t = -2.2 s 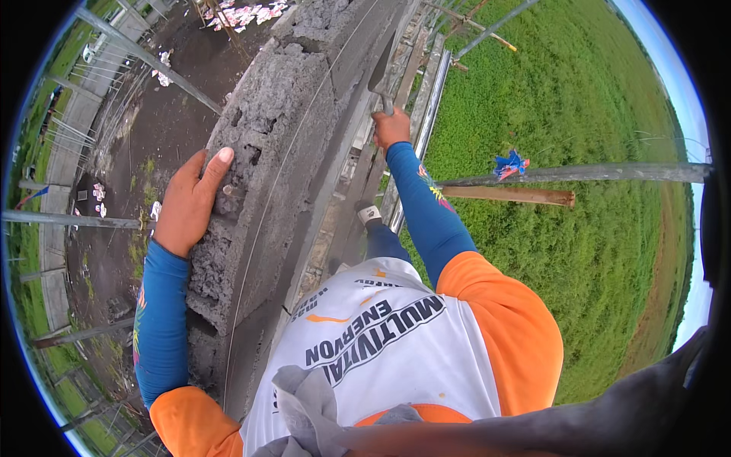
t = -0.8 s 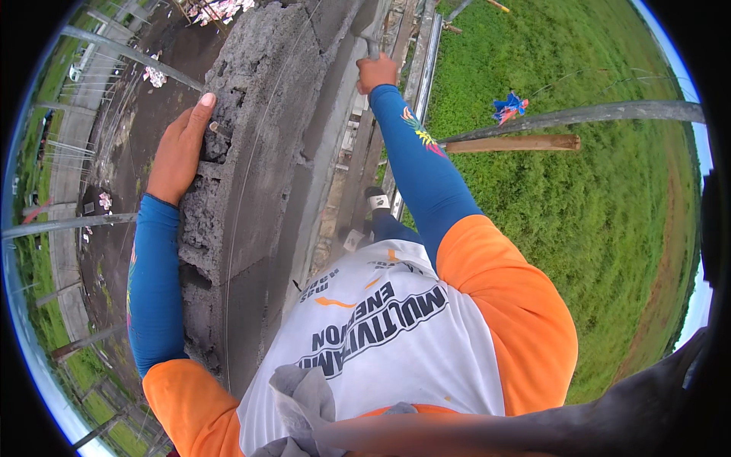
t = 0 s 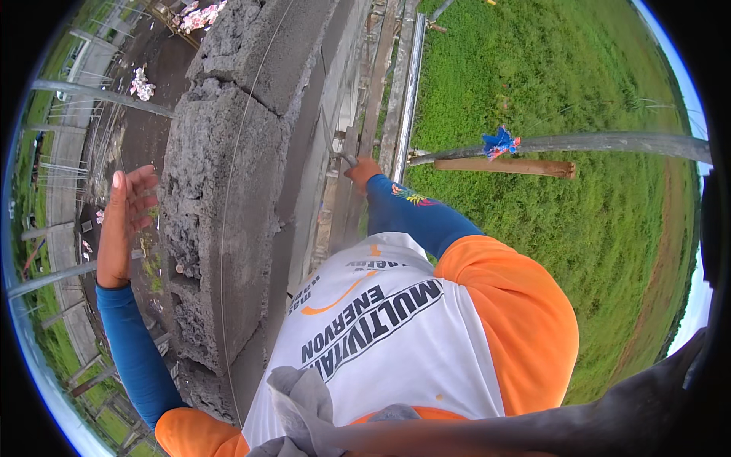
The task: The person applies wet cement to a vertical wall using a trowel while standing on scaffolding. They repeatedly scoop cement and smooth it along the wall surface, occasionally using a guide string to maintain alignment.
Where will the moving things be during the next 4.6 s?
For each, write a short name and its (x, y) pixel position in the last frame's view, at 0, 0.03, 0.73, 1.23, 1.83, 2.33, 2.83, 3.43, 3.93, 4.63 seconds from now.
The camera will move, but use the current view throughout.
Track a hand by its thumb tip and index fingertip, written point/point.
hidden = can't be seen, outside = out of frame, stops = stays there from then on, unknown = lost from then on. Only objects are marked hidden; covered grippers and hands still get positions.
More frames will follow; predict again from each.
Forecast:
pointed steel trowel: (331, 139) (333, 143) (418, 114) (384, 56) outside outside (373, 20) outside outside outside
left hand: (120, 169)/(149, 165) (115, 154)/(146, 153) (214, 56)/(196, 53) (208, 27)/(193, 26) outside outside outside outside outside outside
right hand: (350, 173)/(352, 170) (350, 172)/(351, 170) (436, 135)/(438, 136) (390, 78)/(397, 81) outside/(372, 0) outside (367, 35)/(371, 37) (368, 7)/(370, 11) outside (381, 1)/(381, 4)

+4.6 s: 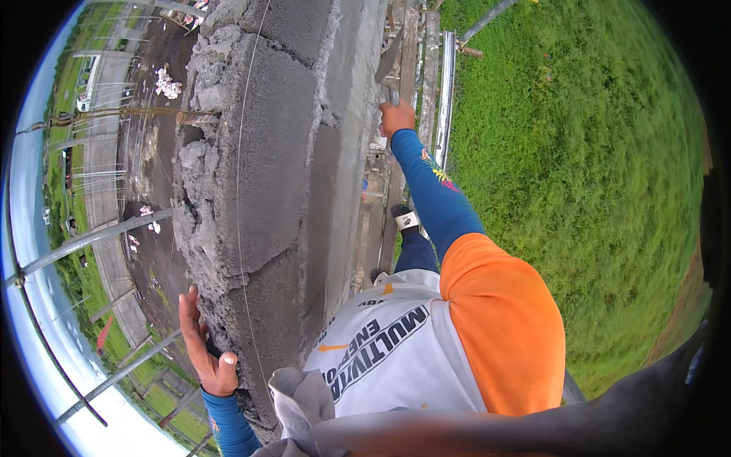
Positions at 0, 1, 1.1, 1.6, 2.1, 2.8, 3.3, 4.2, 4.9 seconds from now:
pointed steel trowel: (387, 66) (391, 71) (352, 123) outside (381, 88) outside (355, 32) (373, 96) hidden
left hand: (232, 357)/(179, 293) (228, 354)/(177, 294) (228, 351)/(179, 293) (219, 351)/(192, 309) (227, 353)/(193, 309) (236, 351)/(184, 296) (232, 340)/(181, 285) (203, 382)/(198, 342) (235, 387)/(214, 354)
right hand: (381, 105)/(383, 108) (377, 116)/(378, 121) (362, 150)/(368, 151) outside (374, 114)/(378, 117) (373, 31)/(377, 34) (351, 65)/(362, 55) (393, 154)/(401, 150) outside

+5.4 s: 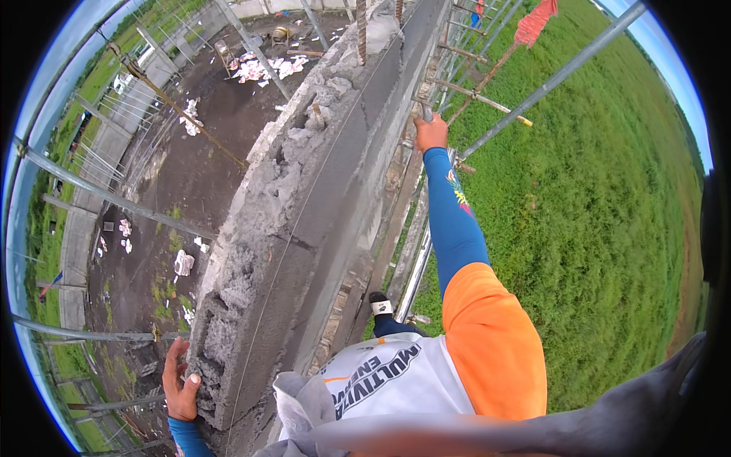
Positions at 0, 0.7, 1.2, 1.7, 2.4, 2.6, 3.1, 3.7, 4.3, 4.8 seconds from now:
pointed steel trowel: (423, 89) (200, 145) (189, 216) (189, 230) (201, 240) (203, 234) (200, 235) (237, 131) (267, 196) (260, 225)
left hand: (195, 377)/(175, 339) (192, 424)/(166, 405) (217, 436)/(185, 415) (212, 429)/(187, 410) (220, 430)/(190, 411) (218, 430)/(189, 412) (217, 434)/(188, 415) (207, 433)/(182, 415) (201, 428)/(172, 411) (201, 429)/(174, 413)
right hand: (417, 118)/(417, 122) (269, 170)/(279, 156) (234, 214)/(232, 202) (231, 220)/(233, 207) (237, 224)/(238, 213) (245, 222)/(234, 205) (242, 217)/(239, 207) (296, 178)/(307, 166) (314, 212)/(321, 206) (316, 217)/(321, 211)

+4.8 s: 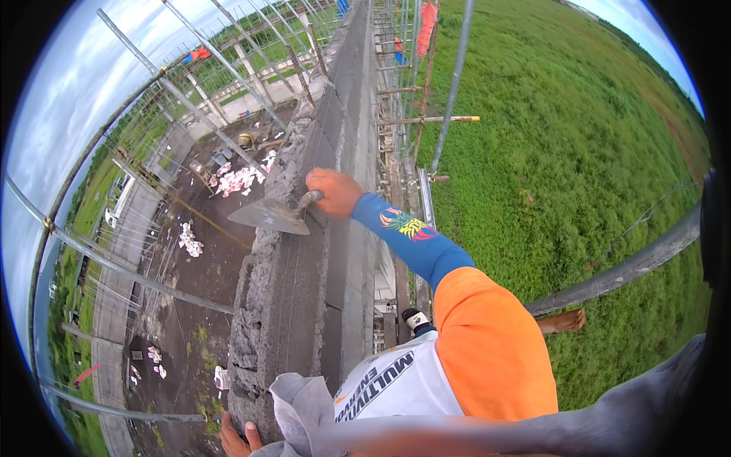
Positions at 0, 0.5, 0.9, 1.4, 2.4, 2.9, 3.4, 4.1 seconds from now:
pointed steel trowel: (278, 215) (305, 197) (367, 218) (295, 193) (316, 113) (229, 84) outside (359, 135)
thin white guide string: (291, 303) hidden hidden hidden hidden (231, 270) (337, 221) (293, 261)
left hand: (248, 426)/(219, 418) (248, 427)/(221, 417) (250, 427)/(224, 417) (247, 424)/(222, 414) (218, 426)/(196, 414) (221, 357)/(221, 344) (238, 387)/(239, 377) (200, 366)/(191, 354)
right hand: (314, 198)/(316, 192) (349, 190)/(351, 181) (412, 210)/(416, 206) (343, 184)/(351, 178) (374, 114)/(387, 106) (266, 102)/(273, 95) (458, 12)/(469, 22) (349, 160)/(351, 160)

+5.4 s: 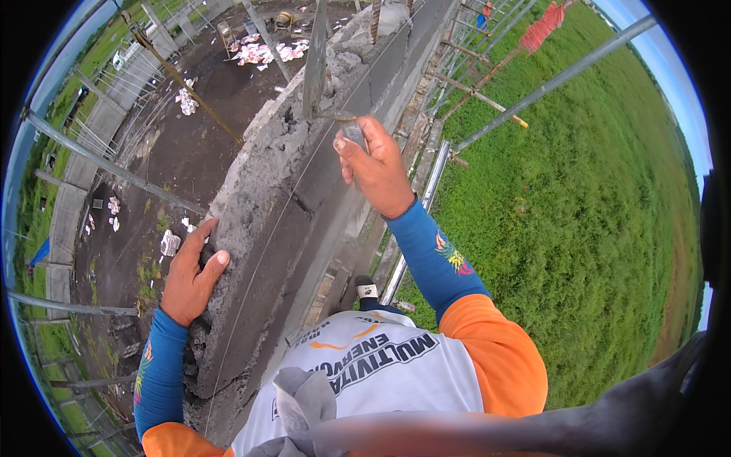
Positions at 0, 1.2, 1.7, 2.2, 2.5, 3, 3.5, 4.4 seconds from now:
pointed steel trowel: (316, 80) (342, 77) (343, 51) (467, 105) (403, 166) (437, 275) (456, 262) (448, 198)
left hand: (226, 252)/(214, 221) (218, 230)/(214, 202) (202, 238)/(199, 208) (198, 243)/(193, 205) (203, 172)/(200, 159) (260, 125)/(239, 122) (260, 130)/(232, 128) (336, 62)/(315, 58)
right hand: (337, 138)/(339, 131) (331, 149)/(348, 140) (311, 123)/(318, 114) (436, 158)/(436, 152) (407, 211)/(411, 207) (445, 300)/(445, 300) (455, 287)/(459, 290) (460, 222)/(462, 225)

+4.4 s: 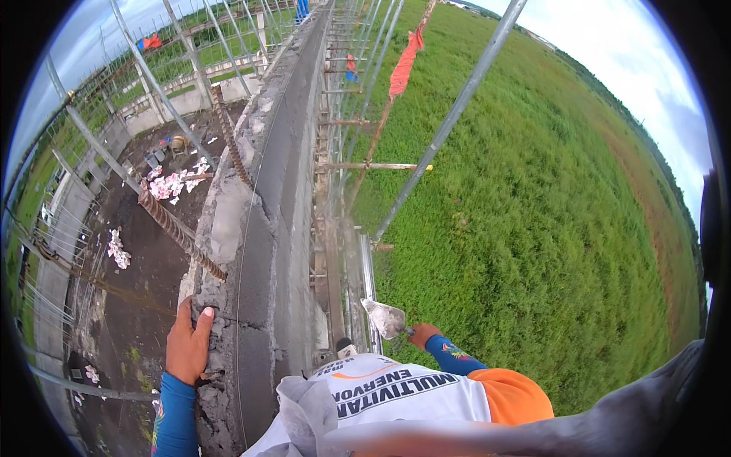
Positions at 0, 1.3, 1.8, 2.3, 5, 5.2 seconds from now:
pointed steel trowel: (387, 320) (439, 87) (441, 85) (441, 89) hidden hidden
left hand: (207, 311)/(188, 298) (199, 350)/(186, 341) (279, 160)/(286, 129) (316, 55)/(307, 48) (283, 81)/(264, 79) (276, 84)/(260, 93)
right hand: (409, 337)/(413, 335) (457, 102)/(460, 99) stops

